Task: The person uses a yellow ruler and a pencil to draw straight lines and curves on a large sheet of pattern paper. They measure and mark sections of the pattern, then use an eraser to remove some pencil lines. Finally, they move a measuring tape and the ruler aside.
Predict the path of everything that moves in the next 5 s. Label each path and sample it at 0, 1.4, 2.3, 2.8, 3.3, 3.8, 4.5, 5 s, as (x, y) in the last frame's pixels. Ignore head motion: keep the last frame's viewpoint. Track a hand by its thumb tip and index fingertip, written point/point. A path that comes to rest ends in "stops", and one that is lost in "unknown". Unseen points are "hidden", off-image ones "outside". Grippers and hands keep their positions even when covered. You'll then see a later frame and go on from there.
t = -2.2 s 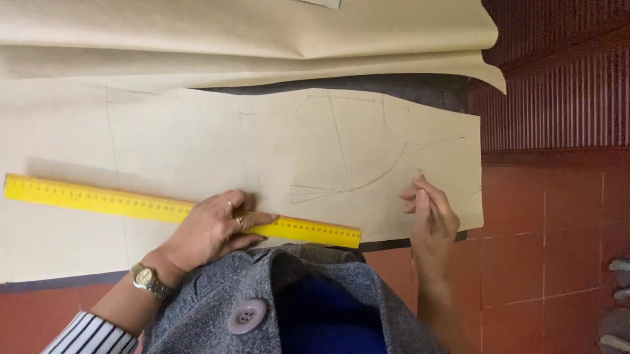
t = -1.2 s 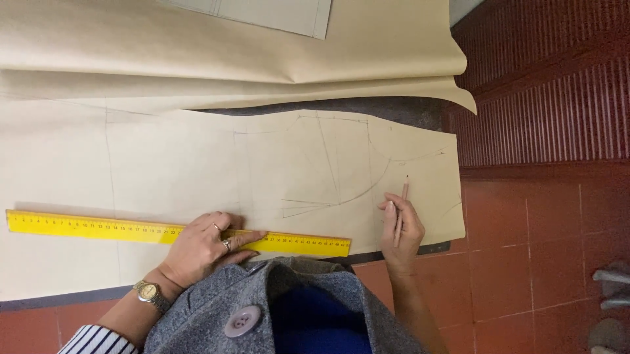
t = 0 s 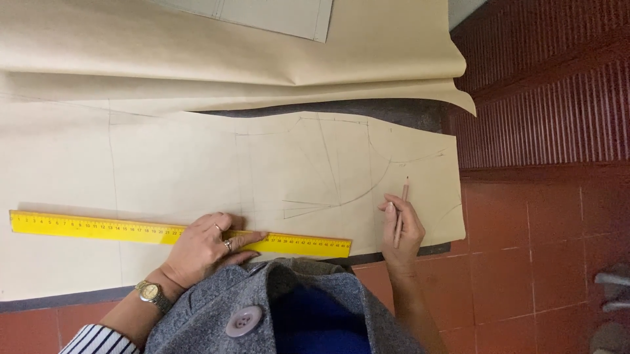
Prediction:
yellow ruler: (179, 235) (151, 216) outside outside (132, 1) stops
left hand: (256, 251)/(264, 234) (254, 226)/(257, 196) (206, 34)/(223, 1) (220, 41)/outside (222, 213)/(234, 189) (224, 212)/(233, 194) stops

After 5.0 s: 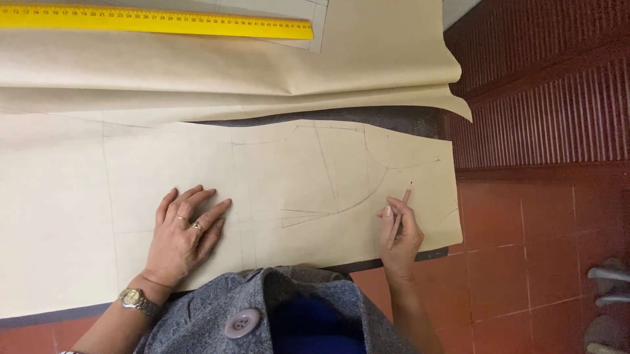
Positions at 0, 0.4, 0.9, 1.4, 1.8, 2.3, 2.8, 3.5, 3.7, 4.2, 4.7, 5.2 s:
wooden pencil: (400, 214) (400, 214) (399, 214) (400, 213) (400, 214) (399, 214) (396, 228) (395, 225) (393, 225) (396, 214) (388, 187) (349, 178)
left hand: (222, 221)/(230, 204) (222, 221)/(231, 202) (219, 221)/(228, 201) (219, 222)/(227, 202) (222, 220)/(231, 203) (245, 223)/(252, 204) (278, 243)/(286, 231) (204, 270)/(218, 252) (201, 264)/(213, 249) (192, 245)/(189, 231) (178, 240)/(149, 226) (174, 238)/(148, 225)
right hand: (389, 209)/(389, 201) (389, 209)/(388, 200) (388, 209)/(388, 200) (387, 209)/(388, 200) (389, 208)/(387, 200) (389, 207)/(388, 200) (385, 222)/(382, 214) (384, 219)/(384, 210) (383, 218)/(379, 212) (385, 211)/(379, 203) (374, 187)/(362, 188) (337, 189)/(332, 196)

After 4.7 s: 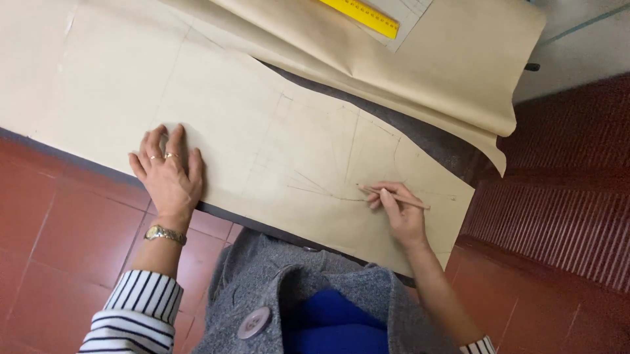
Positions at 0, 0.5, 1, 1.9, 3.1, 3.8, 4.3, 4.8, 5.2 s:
wooden pencil: (394, 197) (363, 171) (362, 166) (358, 158) (357, 163) (360, 162) stops
left hand: (197, 152)/(180, 127) (194, 150)/(179, 127) (194, 151)/(180, 129) (251, 176)/(220, 169) stops
right hand: (381, 190)/(371, 187) (348, 175)/(341, 179) (350, 173)/(346, 171) (350, 165)/(346, 167) (349, 169)/(344, 172) (352, 170)/(349, 176) stops

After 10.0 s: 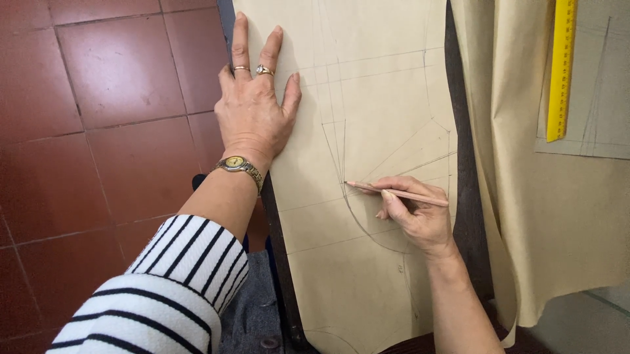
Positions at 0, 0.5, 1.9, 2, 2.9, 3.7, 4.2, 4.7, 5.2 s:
wooden pencil: (397, 193) (400, 197) (359, 284) (358, 276) (356, 278) (360, 280) (351, 281) (343, 291) (344, 292)
left hand: (296, 78)/(278, 28) (296, 77)/(279, 28) (281, 110)/(280, 51) (274, 106)/(278, 48) (298, 118)/(351, 92) outside outside outside outside
right hand: (384, 194)/(376, 184) (385, 196)/(377, 194) (341, 267)/(366, 253) (341, 259)/(364, 248) (341, 260)/(362, 253) (349, 262)/(368, 257) (343, 259)/(366, 258) (339, 267)/(352, 269) (339, 267)/(354, 269)

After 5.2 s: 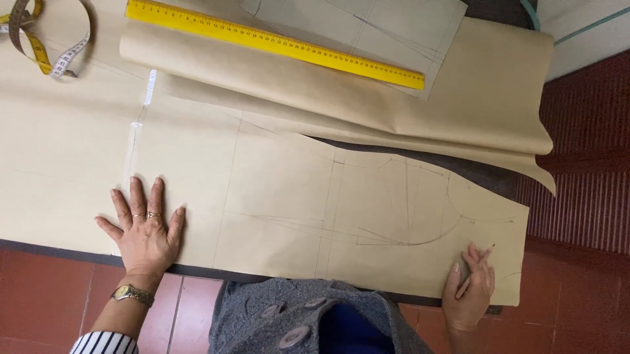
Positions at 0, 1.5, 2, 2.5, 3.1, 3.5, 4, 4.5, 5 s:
wooden pencil: (474, 271) (474, 270) (473, 269) (474, 269) (474, 270) (475, 270) (477, 270) (432, 263) (407, 253)
right hand: (456, 267)/(461, 255) (459, 265)/(461, 253) (458, 264)/(459, 252) (460, 265)/(461, 253) (459, 265)/(460, 253) (460, 265)/(460, 253) (461, 264)/(464, 253) (418, 258)/(421, 243) (389, 255)/(392, 240)

